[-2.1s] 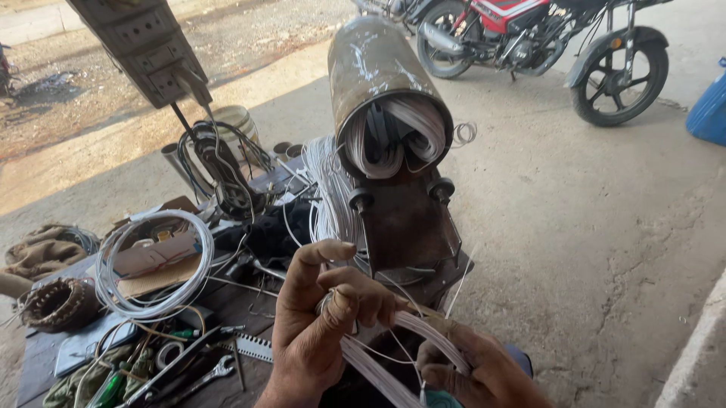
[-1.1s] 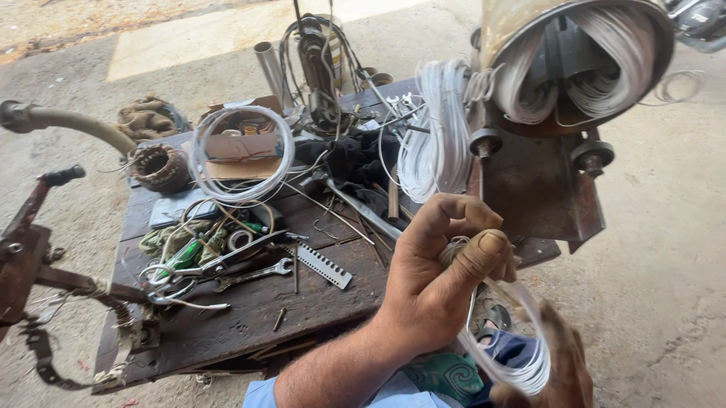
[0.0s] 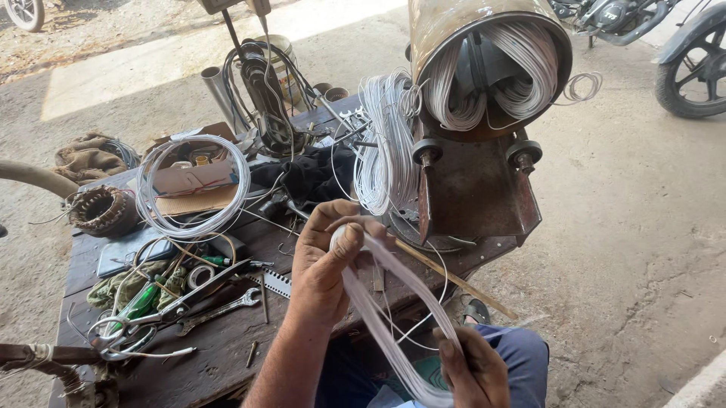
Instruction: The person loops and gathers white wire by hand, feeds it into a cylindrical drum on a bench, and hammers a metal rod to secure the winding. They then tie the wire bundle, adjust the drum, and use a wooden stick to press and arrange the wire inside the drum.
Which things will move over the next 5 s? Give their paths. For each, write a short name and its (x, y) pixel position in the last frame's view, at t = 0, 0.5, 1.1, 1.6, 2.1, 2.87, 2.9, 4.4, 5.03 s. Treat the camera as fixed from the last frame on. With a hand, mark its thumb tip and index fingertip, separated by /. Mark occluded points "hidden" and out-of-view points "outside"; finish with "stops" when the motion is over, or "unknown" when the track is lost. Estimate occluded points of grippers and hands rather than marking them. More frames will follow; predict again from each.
small elongated white wire coil: (397, 317) (368, 224) (357, 223) (340, 204) stops
ball-peen hammer: (297, 211) (297, 211) (297, 211) (297, 211) (305, 228) (280, 229) (278, 230) (391, 249) (424, 342)
black cloth: (309, 178) (309, 178) (309, 178) (309, 178) (309, 178) (293, 180) (292, 180) (279, 183) (279, 183)
left hand: (350, 232)/(353, 213) (348, 176)/(337, 142) (365, 187)/(358, 156) (245, 254)/(251, 238) (296, 216)/(306, 209) (254, 201)/(250, 209) (251, 200)/(247, 209) (343, 248)/(349, 242) (332, 318)/(332, 309)
right hand: (446, 344)/(441, 333) (397, 262)/(390, 268) (353, 303)/(358, 288) (446, 284)/(445, 278) (381, 358)/(375, 347) (370, 393)/(366, 381) (369, 392)/(365, 379) (378, 380)/(371, 365) (444, 366)/(449, 338)

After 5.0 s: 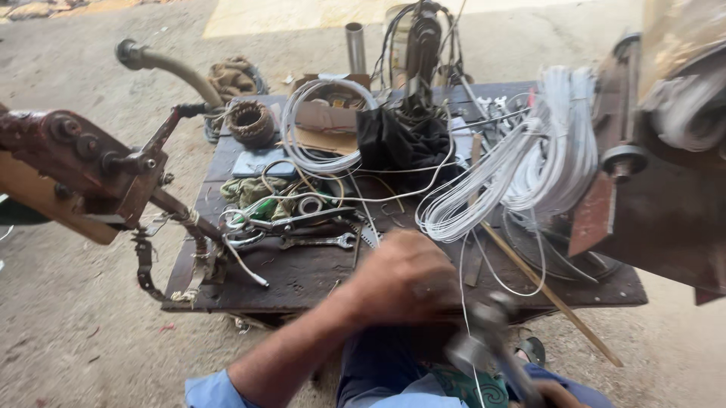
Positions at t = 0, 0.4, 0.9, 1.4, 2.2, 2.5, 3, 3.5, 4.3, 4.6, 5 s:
ball-peen hammer: (499, 351) (530, 359) (576, 371) (629, 384) (618, 389) (670, 397) outside outside outside outside outside
dark rod with flattened tip: hidden hidden hidden (365, 215) (371, 209) (395, 183) (482, 222) (693, 277) (718, 231) (692, 239) (705, 258)
left hand: (438, 288)/(443, 280) (335, 194)/(345, 191) (351, 195)/(352, 194) (362, 210)/(378, 191) (359, 208)/(372, 204) (399, 198)/(413, 173) (525, 281)/(544, 238) outside outside outside/(703, 406) outside
right hand: (507, 384)/(521, 360) (525, 381)/(541, 365) unknown

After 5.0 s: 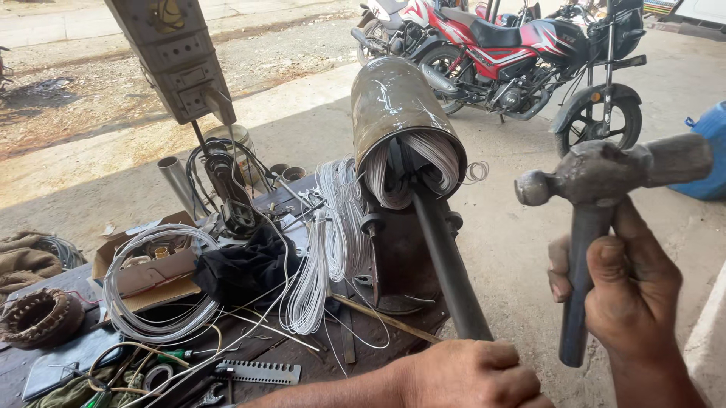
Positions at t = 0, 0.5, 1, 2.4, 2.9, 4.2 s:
ball-peen hammer: (592, 221) (502, 225) (520, 236) (585, 325) (563, 334) (561, 286)
dark rod with flattened tip: (450, 272) (432, 260) (428, 265) (538, 313) (525, 329) (412, 275)
left hand: (524, 403)/(505, 398) (557, 387)/(526, 378) (531, 393)/(493, 390) (402, 180)/(372, 119) (388, 149)/(418, 108) outside
right hand: (603, 246)/(590, 182) (508, 227)/(492, 181) (521, 251)/(508, 195) (539, 369)/(536, 326) (520, 368)/(522, 338) (519, 299)/(537, 269)

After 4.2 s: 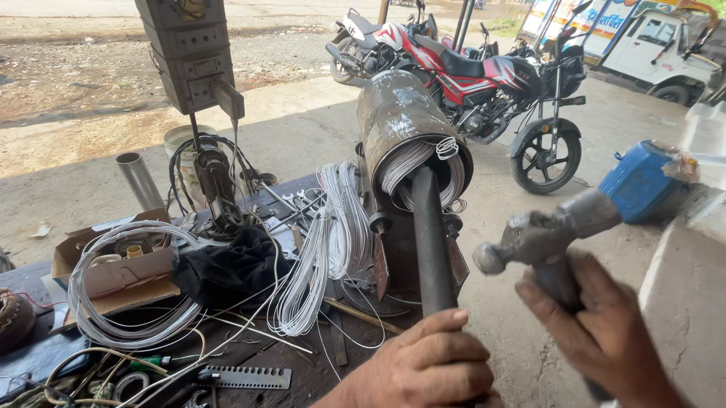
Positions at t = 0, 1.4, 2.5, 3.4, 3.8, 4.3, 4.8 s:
ball-peen hammer: (558, 278) (551, 206) (573, 222) (515, 195) (499, 213) (526, 258) (565, 225)
dark rod with flattened tip: (434, 266) (436, 282) (458, 267) (384, 323) (382, 323) (336, 309) (280, 331)
cylindrical metal drum with white windings: (412, 138) (412, 138) (412, 138) (428, 141) (425, 140) (432, 141) (432, 141)
rusty swivelling roller stand: (411, 249) (411, 249) (411, 249) (442, 247) (438, 246) (451, 244) (433, 210)
large bundle of white wire coils: (346, 224) (346, 224) (346, 224) (397, 229) (415, 235) (528, 256) (528, 256)
left hand: (492, 402)/(487, 387) (505, 396)/(495, 396) (524, 372)/(511, 373) outside/(428, 396) (442, 399)/outside (422, 375)/(399, 385) (334, 305)/(306, 305)
right hand: (522, 290)/(536, 264) (511, 212)/(520, 173) (549, 221)/(555, 199) (480, 185)/(486, 178) (470, 201)/(473, 190) (482, 245)/(499, 241) (532, 189)/(551, 184)

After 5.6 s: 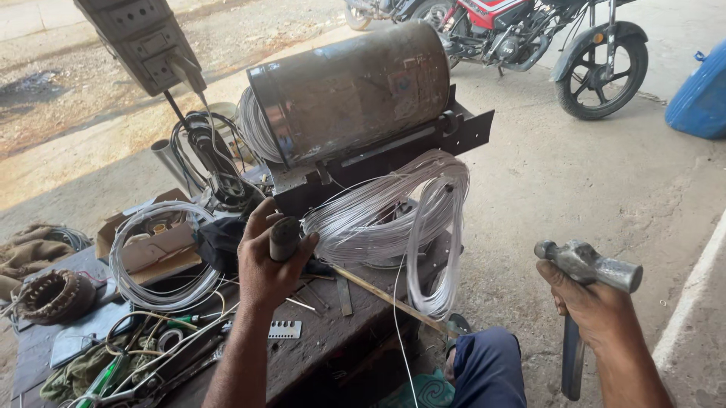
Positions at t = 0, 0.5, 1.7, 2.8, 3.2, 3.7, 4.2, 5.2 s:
small elongated white wire coil: (437, 244) (457, 184) (444, 184) (444, 184) (444, 184) (444, 184) (444, 184) hidden
ball-peen hammer: (579, 300) (541, 330) (583, 253) (526, 218) (433, 210) (500, 188) (442, 246) (503, 225)
dark rod with flattened tip: (284, 236) (388, 306) (386, 259) (358, 261) (329, 249) (324, 244) (342, 292) (356, 301)
cylindrical metal drum with white windings: (349, 93) (359, 108) (367, 103) (367, 103) (367, 103) (367, 103) (367, 103) (378, 106)
rusty swivelling roller stand: (380, 159) (358, 216) (295, 217) (295, 217) (295, 217) (295, 217) (295, 217) (386, 215)
large bundle of white wire coils: (374, 221) (428, 193) (402, 213) stops
left hand: (314, 240)/(298, 229) (417, 307)/(403, 288) (479, 404)/(458, 387) (421, 375)/(398, 371) (404, 373)/(374, 361) (390, 358)/(368, 351) (383, 385)/(387, 376) (445, 359)/(430, 352)
right hand: (545, 268)/(545, 259) (522, 293)/(523, 295) (535, 233)/(540, 251) (482, 225)/(483, 230) (399, 229)/(393, 224) (414, 197)/(407, 185) (397, 241)/(404, 239) (433, 226)/(466, 197)

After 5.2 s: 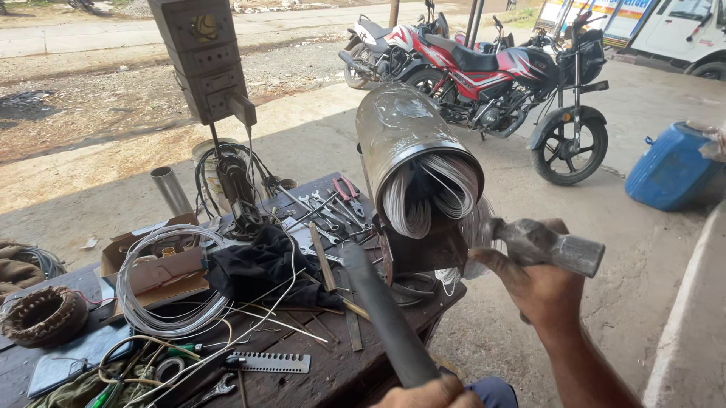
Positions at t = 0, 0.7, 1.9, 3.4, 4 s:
ball-peen hammer: (535, 258) (516, 204) (522, 365) (624, 270) (562, 233)
dark rod with flattened tip: (391, 326) (361, 223) (470, 300) (487, 281) (486, 278)
left hand: (480, 385)/(464, 378) (407, 218)/(379, 160) outside (521, 388)/(529, 389) (530, 399)/(523, 391)
right hand: (472, 256)/(500, 233) (461, 200)/(472, 186) (485, 361)/(485, 362) (568, 252)/(584, 218) (536, 230)/(544, 197)

